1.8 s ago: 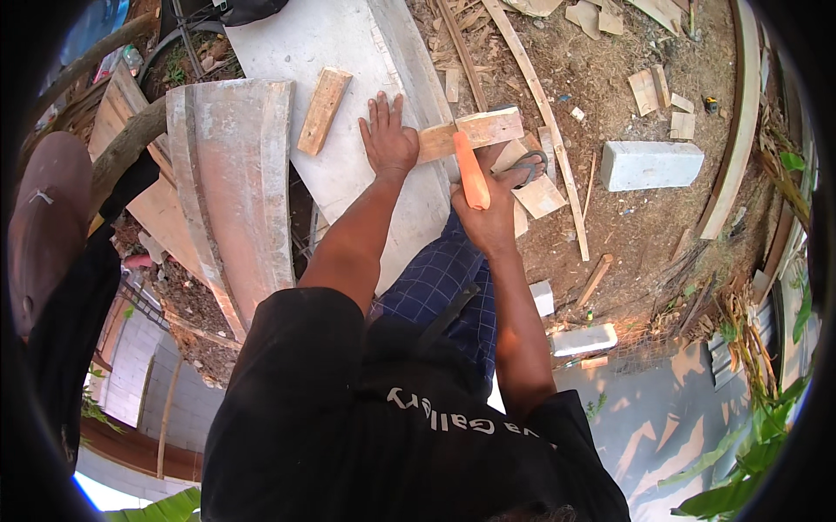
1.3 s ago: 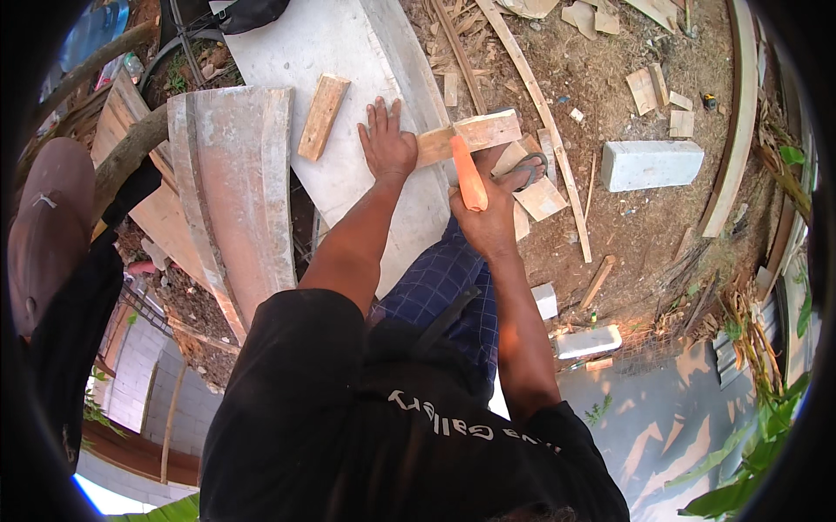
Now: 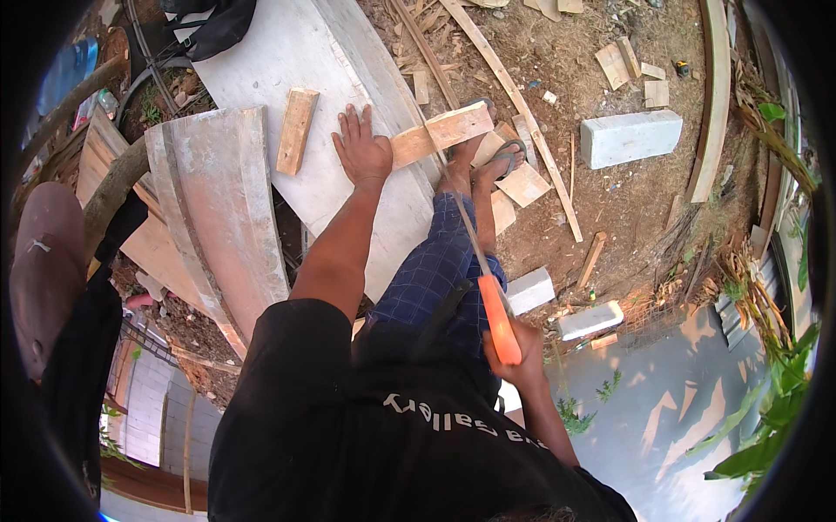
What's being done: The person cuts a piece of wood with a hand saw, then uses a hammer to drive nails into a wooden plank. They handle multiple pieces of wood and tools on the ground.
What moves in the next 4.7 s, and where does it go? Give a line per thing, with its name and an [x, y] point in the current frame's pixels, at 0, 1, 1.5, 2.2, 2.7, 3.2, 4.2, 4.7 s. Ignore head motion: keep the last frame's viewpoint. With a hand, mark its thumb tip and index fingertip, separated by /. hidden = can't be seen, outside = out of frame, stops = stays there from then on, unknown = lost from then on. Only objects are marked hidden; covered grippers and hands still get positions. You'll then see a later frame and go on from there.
hand saw with orange handle: [475, 248] [475, 245] [470, 243] [454, 165] [613, 183] [601, 240] [635, 245] [598, 254]
short pale wooden block: [406, 146] [406, 143] [405, 146] [397, 145] [391, 142] [282, 115] [401, 96] [422, 13]
short wooden block: [297, 130] [297, 130] [297, 130] [297, 130] [297, 130] [306, 115] [430, 121] [463, 31]
short weathered wooden plank: [456, 127] [456, 123] [455, 127] [401, 150] [396, 146] [279, 129] [400, 119] [415, 45]
left hand: [376, 138]/[365, 106] [375, 136]/[364, 105] [376, 139]/[365, 106] [372, 136]/[363, 105] [372, 131]/[357, 106] [317, 139]/[282, 120] [446, 163]/[426, 116] [520, 85]/[493, 27]
right hand: [483, 335]/[487, 313] [482, 325]/[485, 307] [474, 324]/[478, 307] [446, 181]/[454, 177] [605, 237]/[606, 243] [590, 279]/[593, 284] [624, 286]/[625, 276] [594, 246]/[589, 243]

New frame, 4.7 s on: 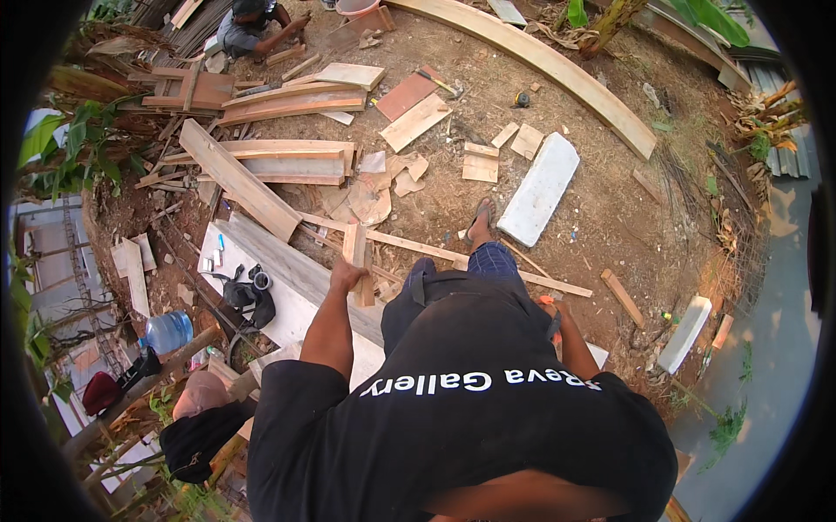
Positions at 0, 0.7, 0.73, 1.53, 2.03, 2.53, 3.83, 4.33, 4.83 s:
hand saw with orange handle: [549, 308] [593, 224] [592, 227] [572, 233] [613, 163] hidden outside outside [400, 8]
short pale wooden block: [354, 248] [510, 113] [511, 113] [480, 104] stops
short wooden block: [359, 254] [516, 118] [517, 118] [515, 136] stops
short weathered wooden plank: [363, 268] [514, 118] [515, 117] [496, 125] stops
left hand: [367, 273]/[346, 255] [500, 119]/[480, 87] [499, 118]/[478, 87] [382, 159]/[370, 158] [470, 134]/[455, 134] [482, 123]/[469, 129] [503, 12]/[503, 17] [517, 18]/[519, 23] [516, 17]/[522, 19]
right hand: [537, 306]/[537, 307] [593, 222]/[592, 220] [592, 225]/[591, 223] [565, 224]/[562, 226] [619, 152]/[619, 160] [608, 112]/[609, 119] outside outside [430, 1]/[423, 4]

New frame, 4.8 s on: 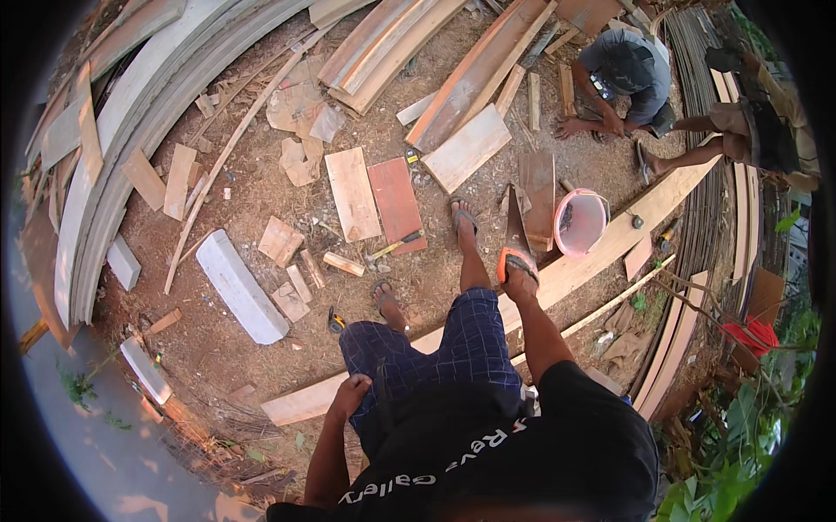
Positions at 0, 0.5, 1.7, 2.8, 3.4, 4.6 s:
hand saw with orange handle: [515, 238] [492, 217] stops
short pale wooden block: [344, 264] [344, 264] [344, 264] [344, 264] [339, 267] [354, 288]
long rough wooden plank: [509, 90] [509, 90] [509, 90] [494, 74] [400, 253] [387, 281]
left hand: [372, 382]/[373, 385] [426, 389]/[432, 401] [423, 398]/[431, 415] [415, 337]/[419, 341] [357, 268]/[343, 277] [370, 285]/[372, 280]
right hand: [502, 284]/[507, 271] [509, 214]/[513, 214] [516, 137]/[526, 133] [496, 103]/[504, 90] [425, 245]/[424, 264] [399, 275]/[402, 277]

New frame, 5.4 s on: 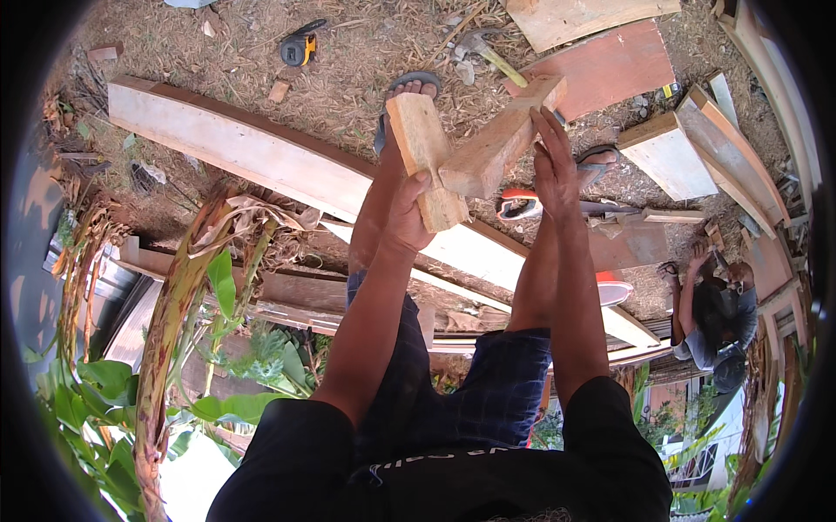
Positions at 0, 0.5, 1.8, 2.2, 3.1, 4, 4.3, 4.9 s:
hand saw with orange handle: [588, 209] [588, 209] [588, 209] [588, 209] [568, 259] hidden hidden hidden
short pale wooden block: [426, 159] [413, 112] [497, 179] [480, 238] [265, 198] hidden hidden hidden
long rough wooden plank: [503, 137] [527, 127] [535, 213] [515, 247] [298, 132] hidden hidden hidden
left hand: [422, 174]/[439, 148] [429, 138]/[431, 90] [472, 207]/[505, 133] [418, 242]/[450, 194] [259, 223]/[226, 180] unknown
right hand: [542, 153]/[546, 111] [543, 138]/[526, 97] [496, 218]/[503, 165] [475, 246]/[479, 196] [550, 249]/[548, 241] unknown

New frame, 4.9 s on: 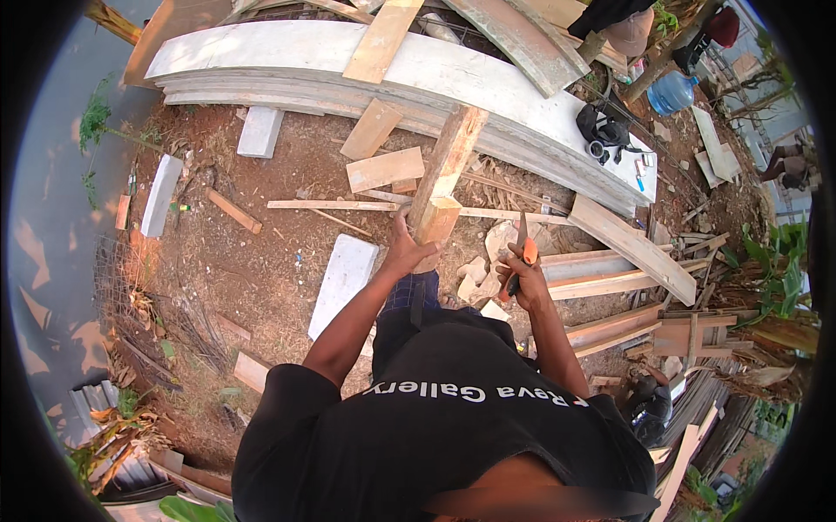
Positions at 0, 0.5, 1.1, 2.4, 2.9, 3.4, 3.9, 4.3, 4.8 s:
hand saw with orange handle: [524, 243] [525, 305] [483, 207] [496, 147] [498, 156] [491, 144] [481, 152] [486, 152] [493, 142]
short pale wooden block: [436, 231] [498, 84] [488, 103] [482, 118] [487, 114] [491, 112] [495, 118] [493, 113] [491, 109]
long rough wooden plank: [445, 172] [522, 66] [517, 96] [479, 135] stops
left hand: [439, 245]/[409, 206] [489, 97]/[483, 69] [475, 107]/[478, 85] [484, 101]/[491, 118] [487, 102]/[497, 117] [492, 113]/[498, 118] [497, 119]/[501, 123] [496, 114]/[499, 119] [492, 109]/[497, 116]
right hand: [511, 259]/[511, 248] [513, 329]/[523, 329] [474, 259]/[477, 263] [455, 185]/[459, 196] [475, 167]/[474, 172] [476, 171]/[479, 177] [480, 177]/[486, 183] [481, 176]/[487, 184] [480, 169]/[485, 177]

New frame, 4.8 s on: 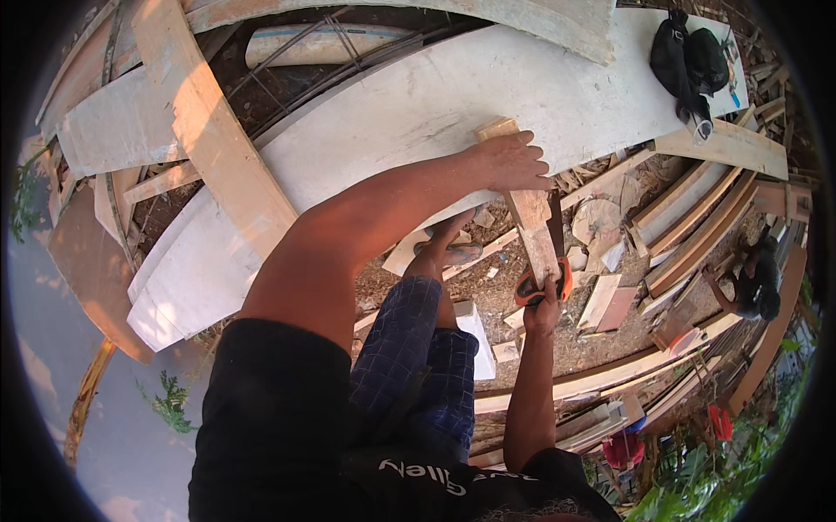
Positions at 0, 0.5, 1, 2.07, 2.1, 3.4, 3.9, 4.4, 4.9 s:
hand saw with orange handle: [556, 254] [564, 253] [565, 282] [499, 288] [490, 301] [511, 278] [533, 252] [511, 256] [481, 277]
short pale wooden block: [516, 174] [513, 187] [502, 177] [502, 173] [495, 175] [498, 173] stops
long rough wooden plank: [532, 222] [523, 219] [525, 219] [517, 215] [509, 216] stops
left hand: [519, 177]/[532, 182] [513, 193]/[530, 174] [525, 161]/[503, 154] [518, 160]/[499, 152] [516, 159]/[497, 151] [520, 156]/[499, 146] stops
right hand: [551, 276]/[558, 262] [542, 271]/[549, 264] [544, 286]/[548, 287] [418, 386]/[422, 384] [415, 390]/[417, 390] [470, 311]/[463, 316] [465, 304]/[464, 306] [435, 308]/[435, 314] [403, 341]/[404, 344]

